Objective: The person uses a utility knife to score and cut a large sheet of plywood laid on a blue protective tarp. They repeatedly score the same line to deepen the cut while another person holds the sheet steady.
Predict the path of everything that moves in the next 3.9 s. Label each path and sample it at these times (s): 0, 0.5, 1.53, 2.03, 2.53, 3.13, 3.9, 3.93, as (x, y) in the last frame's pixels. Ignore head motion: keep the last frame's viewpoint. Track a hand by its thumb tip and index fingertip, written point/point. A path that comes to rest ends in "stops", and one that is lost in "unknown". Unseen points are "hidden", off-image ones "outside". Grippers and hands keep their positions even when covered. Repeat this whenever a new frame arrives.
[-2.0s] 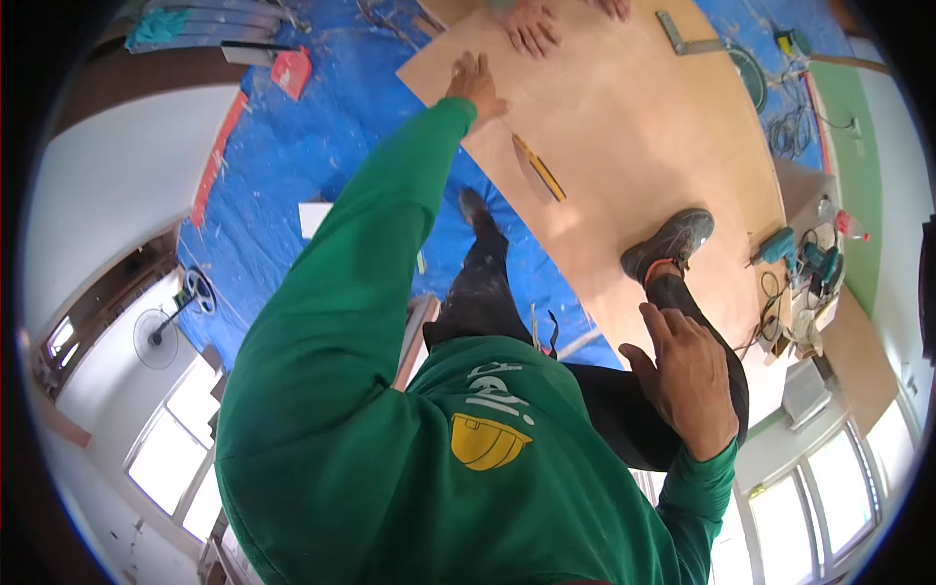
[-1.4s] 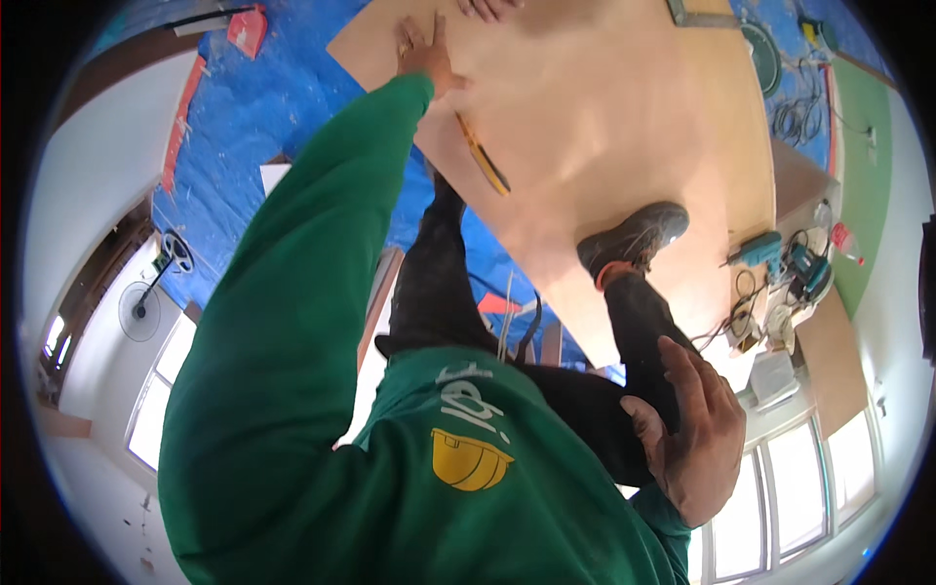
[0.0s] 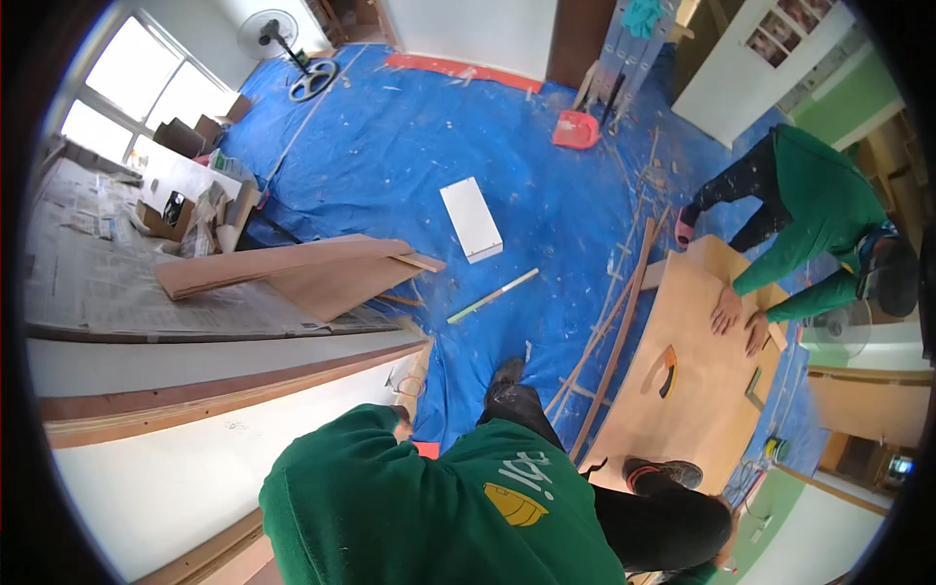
left hand: (417, 430)/(402, 427) (485, 373)/(484, 363) (480, 226)/(478, 230) (586, 104)/(580, 112) (621, 75)/(612, 81) (689, 86)/(686, 90) (763, 114)/(761, 115) (766, 115)/(765, 117)
right hand: (730, 503)/(716, 500) (638, 434)/(634, 428) (652, 257)/(653, 270) (637, 229)/(636, 233) (662, 185)/(658, 195) (734, 141)/(733, 152) (794, 203)/(790, 208) (798, 207)/(794, 212)

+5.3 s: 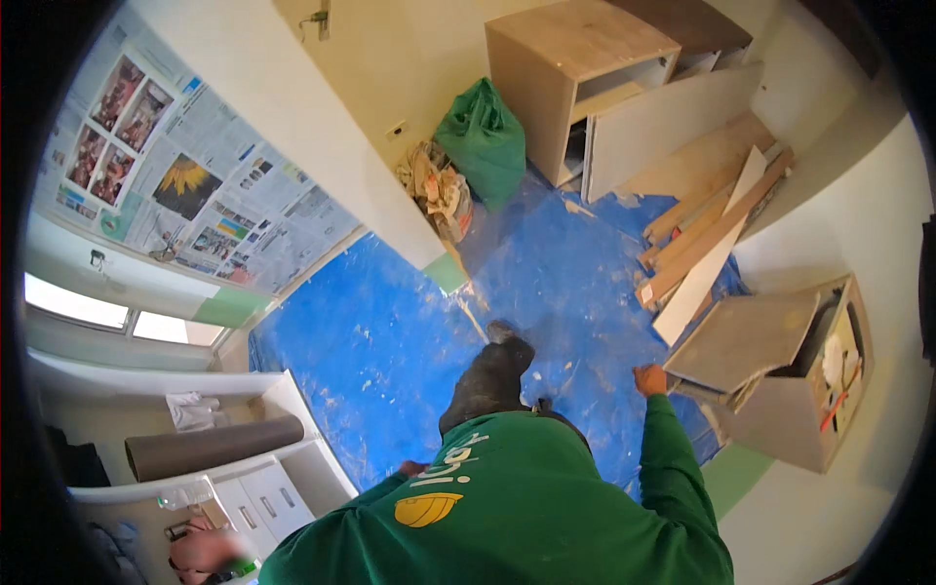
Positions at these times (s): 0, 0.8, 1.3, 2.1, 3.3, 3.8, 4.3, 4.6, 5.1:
left hand: (442, 461)/(443, 446) (464, 257)/(466, 267) (503, 156)/(507, 168) (465, 145)/(481, 161) outside (575, 40)/(556, 31) (493, 448)/(478, 451) (565, 442)/(566, 444) (550, 468)/(552, 463)
right hand: (631, 368)/(639, 379) (500, 138)/(507, 141) (488, 115)/(492, 115) (504, 134)/(498, 135) (504, 114)/(500, 113) (563, 205)/(560, 204) (483, 277)/(480, 274) (463, 305)/(461, 297) (351, 476)/(356, 468)

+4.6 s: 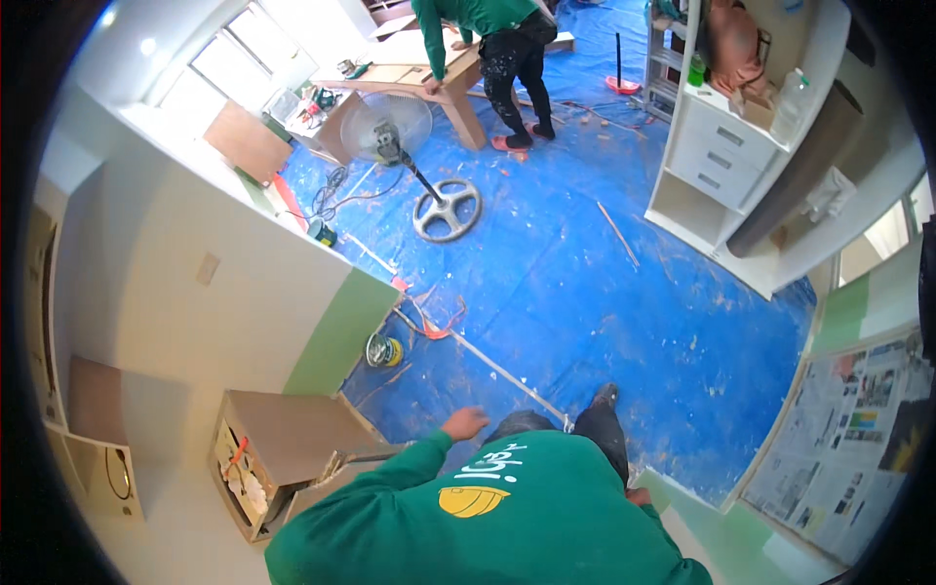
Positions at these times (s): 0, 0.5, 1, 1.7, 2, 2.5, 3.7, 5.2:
left hand: (483, 426)/(482, 419) (489, 381)/(490, 383) (494, 180)/(495, 185) (572, 77)/(565, 98) (558, 56)/(561, 79) (576, 85)/(574, 95) (526, 35)/(526, 41) (430, 2)/(433, 6)
right hand: (622, 490)/(626, 494) (673, 275)/(672, 286) (644, 258)/(645, 256) (618, 78)/(622, 85) (660, 124)/(663, 128) (646, 83)/(649, 87) (575, 17)/(579, 17) (456, 1)/(461, 2)

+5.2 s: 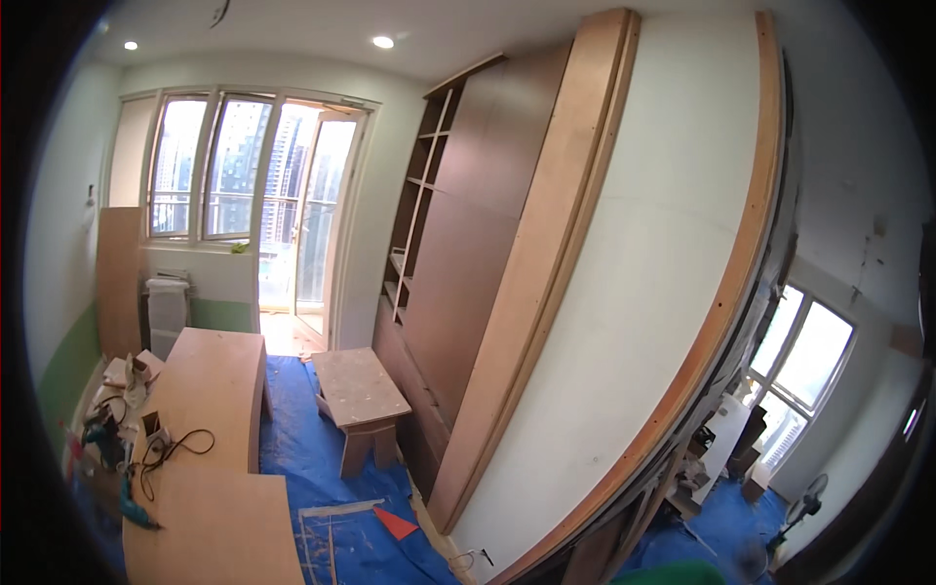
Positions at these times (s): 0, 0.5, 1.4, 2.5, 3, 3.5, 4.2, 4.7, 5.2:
left hand: (367, 567)/(369, 574) outside outside unknown
right hand: outside outside (339, 538)/(344, 532) unknown

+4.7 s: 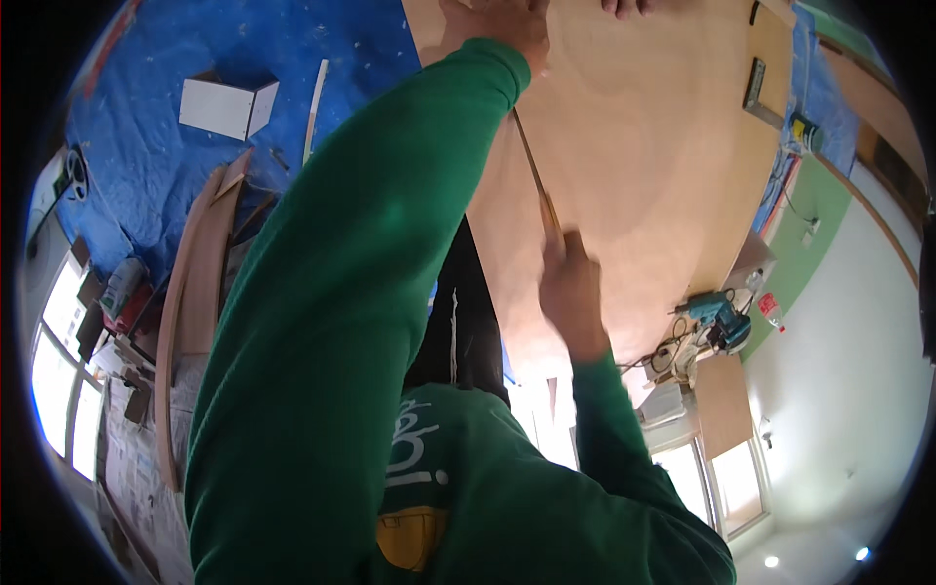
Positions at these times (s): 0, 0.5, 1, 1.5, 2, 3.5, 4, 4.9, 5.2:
yellow-handled hand saw: (544, 200) (552, 236) (555, 251) (554, 245) (551, 224) (535, 163) (538, 145) (543, 147) (554, 271)
right hand: (549, 226)/(555, 235) (547, 275)/(554, 273) (554, 273)/(558, 280) (556, 284)/(559, 288) (551, 247)/(558, 259) (532, 184)/(544, 199) (520, 148)/(532, 166) (537, 167)/(541, 184) (563, 311)/(565, 280)

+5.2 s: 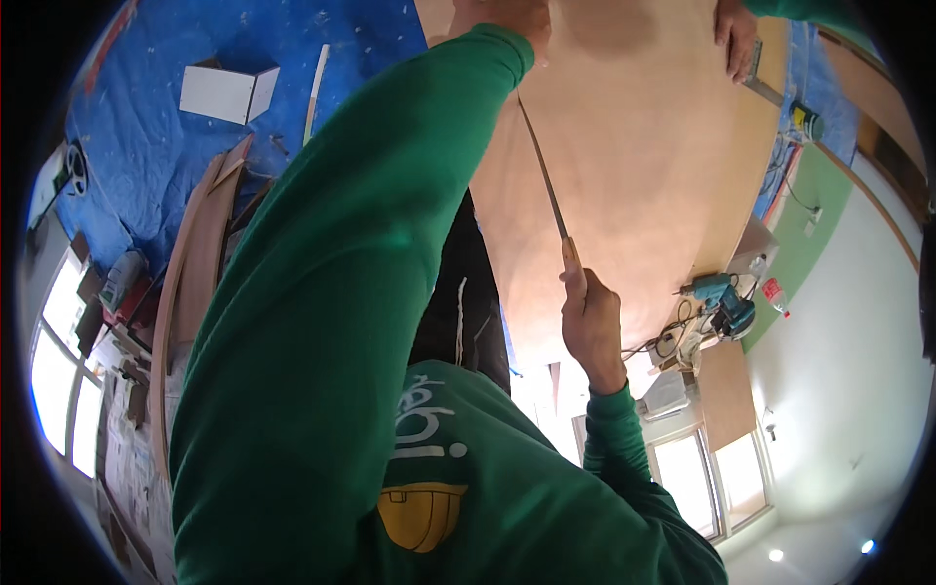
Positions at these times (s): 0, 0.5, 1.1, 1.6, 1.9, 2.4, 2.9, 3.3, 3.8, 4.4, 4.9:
yellow-handled hand saw: (562, 231) (562, 229) (565, 246) (554, 215) (538, 121) (545, 171) (555, 226) (552, 223) (541, 183) (555, 226) (546, 194)
right hand: (571, 280)/(571, 247) (565, 279)/(565, 265) (573, 291)/(567, 298) (560, 256)/(561, 250) (535, 143)/(542, 137) (541, 199)/(542, 191) (554, 264)/(557, 258) (552, 260)/(555, 271) (544, 223)/(544, 203) (554, 255)/(558, 269) (546, 227)/(549, 212)

